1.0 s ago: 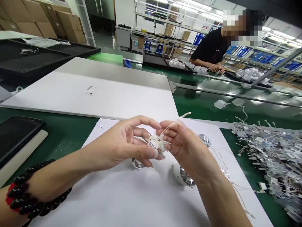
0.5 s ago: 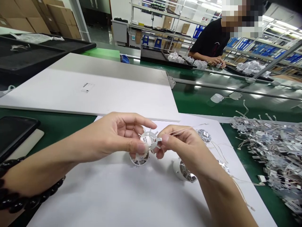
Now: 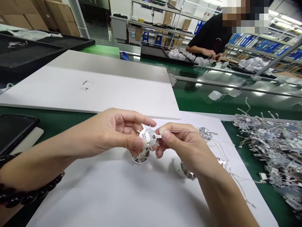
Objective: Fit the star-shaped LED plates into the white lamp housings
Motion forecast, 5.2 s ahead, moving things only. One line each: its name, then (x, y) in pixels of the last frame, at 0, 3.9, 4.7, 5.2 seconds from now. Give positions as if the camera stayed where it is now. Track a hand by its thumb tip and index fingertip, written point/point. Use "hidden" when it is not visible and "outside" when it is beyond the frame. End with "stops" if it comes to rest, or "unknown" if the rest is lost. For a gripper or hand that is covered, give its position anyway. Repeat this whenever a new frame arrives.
star-shaped LED plate with wire: (148, 137) (133, 149) stops
white round lamp housing: (140, 155) hidden (134, 152) (133, 152)
right hand: (156, 127)/(154, 143) (150, 151)/(143, 159) (150, 152)/(140, 158) (146, 151)/(142, 162)

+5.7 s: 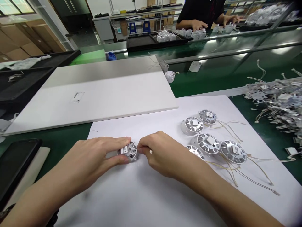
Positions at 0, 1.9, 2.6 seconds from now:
star-shaped LED plate with wire: (128, 150) (135, 179) (149, 190)
white round lamp housing: (129, 154) (136, 183) (149, 195)
white lamp housing with LED plate: (194, 153) (190, 164) (140, 166)
white lamp housing with LED plate: (208, 143) (200, 142) (167, 159)
left hand: (129, 155)/(132, 146) (136, 187)/(146, 168) (140, 200)/(149, 180)
right hand: (148, 150)/(145, 162) (186, 173)/(187, 141) (164, 166)/(156, 149)

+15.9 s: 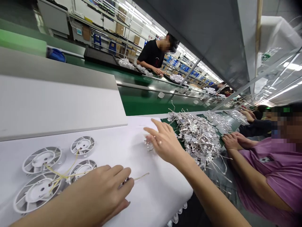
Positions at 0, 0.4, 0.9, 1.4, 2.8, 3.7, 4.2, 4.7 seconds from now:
star-shaped LED plate with wire: hidden hidden (119, 158) (111, 150) (113, 162) (125, 161) (123, 158) (119, 157)
left hand: (125, 196)/(126, 190) (127, 192)/(119, 195) (129, 160)/(131, 139) (97, 163)/(132, 156) (122, 156)/(120, 159) (121, 162)/(133, 158) (120, 160)/(126, 162) (124, 155)/(119, 154)
right hand: (147, 133)/(145, 131) (153, 121)/(150, 114) (137, 124)/(126, 118) (117, 159)/(108, 174) (119, 165)/(117, 162) (124, 169)/(126, 152) (122, 165)/(116, 157) (123, 161)/(117, 160)

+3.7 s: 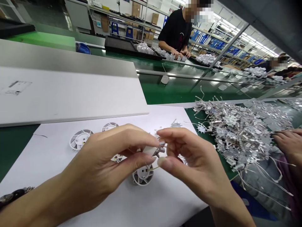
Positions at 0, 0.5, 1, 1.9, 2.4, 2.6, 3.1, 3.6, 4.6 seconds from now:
star-shaped LED plate with wire: (153, 149) (151, 147) (146, 144) (147, 151) (146, 171) stops
left hand: (148, 150)/(165, 149) (147, 148)/(156, 151) (152, 143)/(146, 141) (150, 149)/(151, 144) (131, 177)/(144, 170) (131, 183)/(140, 174) (137, 176)/(145, 170) (134, 174)/(139, 175) (142, 171)/(144, 168)
right hand: (152, 158)/(154, 141) (150, 153)/(144, 144) (150, 149)/(144, 148) (147, 158)/(157, 163) (142, 172)/(162, 175) (141, 171)/(161, 176) (142, 167)/(163, 175) (148, 171)/(160, 177) (161, 169)/(150, 174)

